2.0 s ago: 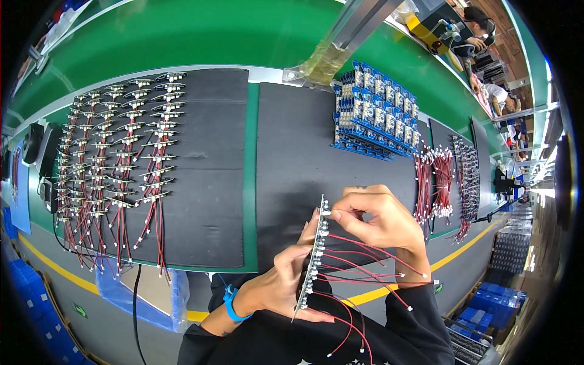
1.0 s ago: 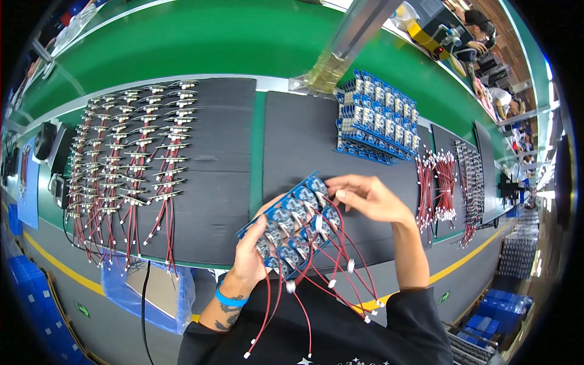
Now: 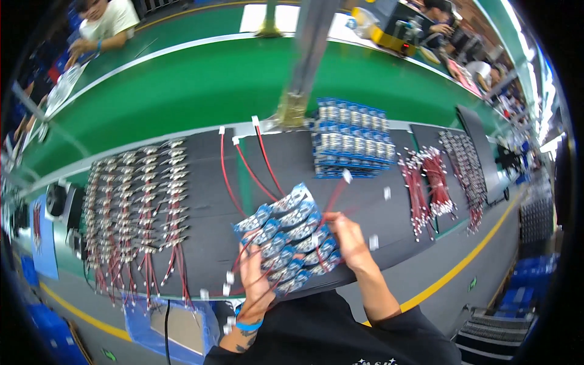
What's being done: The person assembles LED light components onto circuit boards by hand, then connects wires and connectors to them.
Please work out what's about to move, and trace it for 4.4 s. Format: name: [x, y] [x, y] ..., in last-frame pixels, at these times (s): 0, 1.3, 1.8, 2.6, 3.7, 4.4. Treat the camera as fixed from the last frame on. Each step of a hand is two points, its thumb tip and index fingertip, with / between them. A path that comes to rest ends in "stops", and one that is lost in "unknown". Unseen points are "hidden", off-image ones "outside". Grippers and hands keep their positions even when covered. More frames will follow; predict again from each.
blue circuit board panel with breakaway edge strip: [271, 251] [263, 247] [277, 240] [296, 230] [290, 251] [299, 251]
strip of six wired blue circuit boards: [310, 230] [377, 217] stops
left hand: [250, 247]/[256, 233] [234, 239]/[254, 234] [251, 237]/[268, 233] [306, 272]/[305, 272] [290, 272]/[289, 277] [292, 273]/[285, 280]
right hand: [333, 217]/[318, 223] [399, 196]/[398, 203] [327, 240]/[316, 235] [309, 216]/[305, 229] [302, 227]/[291, 240] [311, 233]/[309, 247]

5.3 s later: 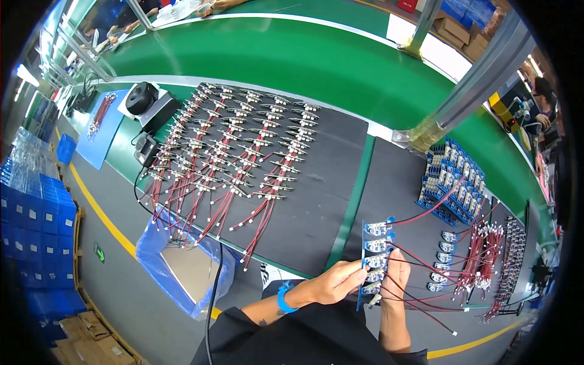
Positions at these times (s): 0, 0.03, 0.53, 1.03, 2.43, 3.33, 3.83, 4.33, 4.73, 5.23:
blue circuit board panel with breakaway edge strip: [375, 260] [375, 260] [364, 262] [348, 255] [337, 252] [362, 260] [359, 264] [357, 259] [358, 262] [369, 250]
pair of small circuit boards with red wires: hidden hidden hidden hidden hidden [367, 237] [367, 241] [360, 232] [365, 236] [375, 221]
left hand: [363, 274]/[368, 277] [363, 274]/[368, 277] [354, 270]/[361, 272] [333, 259]/[343, 254] [322, 258]/[327, 263] [355, 257]/[349, 268] [351, 261]/[354, 268] [348, 241]/[349, 253] [345, 241]/[346, 259] [358, 253]/[352, 265]
right hand: [395, 250]/[381, 253] [395, 249]/[379, 251] [382, 250]/[371, 259] [372, 243]/[348, 248] [357, 240]/[339, 240] [381, 254]/[368, 259] [374, 252]/[361, 260] [378, 252]/[376, 266] [376, 248]/[362, 260] [397, 242]/[384, 251]

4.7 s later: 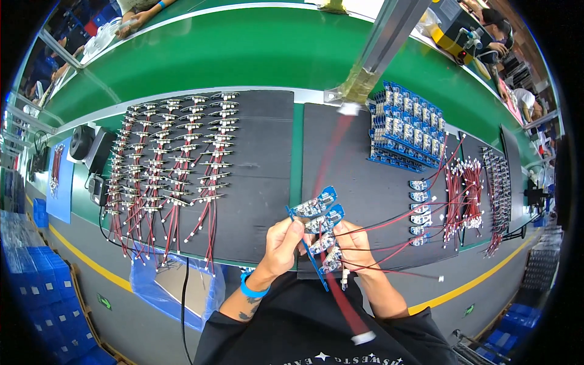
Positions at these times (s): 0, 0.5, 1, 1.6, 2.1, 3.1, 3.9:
blue circuit board panel with breakaway edge strip: [319, 239] [330, 223] [326, 230] [311, 244] [319, 236] [324, 237] [343, 283]
pair of small circuit boards with red wires: [318, 211] [327, 192] [326, 195] [313, 192] [321, 200] [337, 205] [345, 231]
pair of small circuit boards with red wires: hidden [341, 227] [340, 230] [347, 228] [378, 241] stops
small blue circuit board with red wire: hidden [342, 248] [341, 253] [351, 251] [366, 228] stops
small blue circuit board with red wire: hidden [350, 264] [349, 268] [356, 266] [351, 223] stops
left hand: [296, 222]/[305, 240] [316, 230]/[316, 244] [329, 254]/[327, 259] [319, 256]/[324, 263] [327, 257]/[324, 268] [331, 258]/[327, 264] [342, 255]/[330, 262]
right hand: [335, 220]/[324, 235] [357, 207]/[347, 220] [356, 208]/[342, 218] [360, 207]/[349, 222] [386, 187]/[390, 186] [362, 179]/[352, 196] [367, 194]/[363, 223]

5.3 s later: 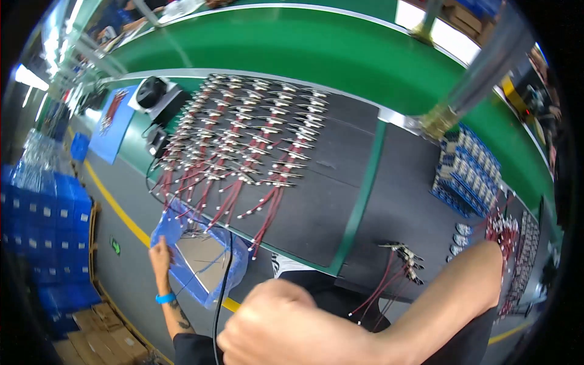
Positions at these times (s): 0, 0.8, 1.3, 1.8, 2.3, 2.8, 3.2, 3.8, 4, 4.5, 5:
pair of small circuit boards with red wires: hidden [366, 229] [359, 196] [336, 176] [332, 184] [332, 178] [341, 112] [336, 107] stops
left hand: [161, 236]/[169, 253] [317, 303]/[337, 279] [338, 227]/[334, 223] [325, 215]/[320, 203] [326, 233]/[320, 218] [320, 225]/[317, 215] [314, 231]/[314, 225] stops
right hand: [272, 321]/[266, 314] [357, 253]/[386, 249] [345, 188]/[364, 179] [348, 187]/[350, 175] [345, 197]/[349, 187] [348, 186]/[348, 180] [354, 117]/[355, 114] [350, 112]/[350, 110] [350, 110]/[349, 108] [338, 162]/[326, 152] [348, 168]/[346, 160]

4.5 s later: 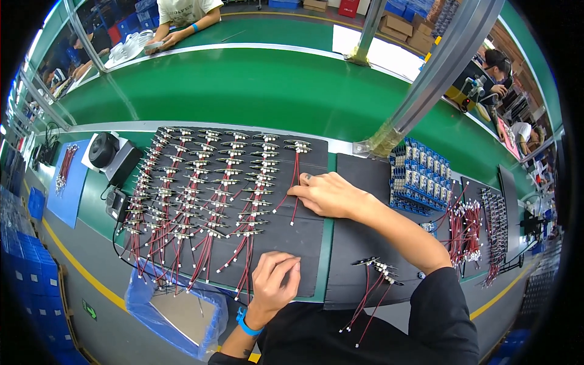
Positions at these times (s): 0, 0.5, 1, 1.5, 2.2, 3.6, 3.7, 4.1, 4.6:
pair of small circuit boards with red wires: [388, 276] [388, 276] [388, 276] [387, 268] [354, 256] [303, 163] stops
small blue circuit board with red wire: [380, 266] [380, 266] [380, 266] [380, 266] [339, 267] [286, 267] [286, 272] [287, 280] [288, 281]
right hand: [305, 199]/[293, 192] [317, 204]/[314, 196] [392, 277]/[393, 250] [387, 279]/[386, 263] [350, 268]/[355, 255] [318, 166]/[316, 161] [312, 163]/[311, 159] [310, 161]/[311, 154] [311, 166]/[313, 165]

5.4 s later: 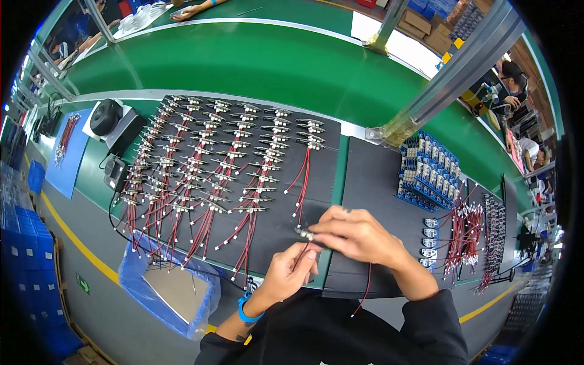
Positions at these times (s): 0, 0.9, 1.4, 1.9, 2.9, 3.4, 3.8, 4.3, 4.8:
strip of six wired blue circuit boards: [429, 245] [429, 245] [429, 245] [429, 245] [429, 245] [429, 245] [429, 245] [422, 253] [351, 249]
small blue circuit board with red wire: [306, 235] [322, 221] [309, 152] stops
small blue circuit board with red wire: [367, 250] [367, 250] [367, 250] [367, 250] [306, 163] [314, 161] [306, 162] stops
left hand: [313, 253]/[320, 249] [316, 252]/[321, 242] [305, 251]/[281, 219] [306, 254]/[308, 237] [278, 267]/[284, 258] [290, 264]/[297, 260] [273, 273]/[302, 271] [325, 272]/[331, 275] [343, 252]/[348, 239]
right hand: [322, 240]/[316, 229] [336, 226]/[336, 219] [322, 156]/[323, 154] [346, 178]/[347, 174] [316, 168]/[318, 164] [320, 165]/[322, 161] [431, 237]/[432, 237] [431, 267]/[428, 267] [352, 291]/[363, 279]

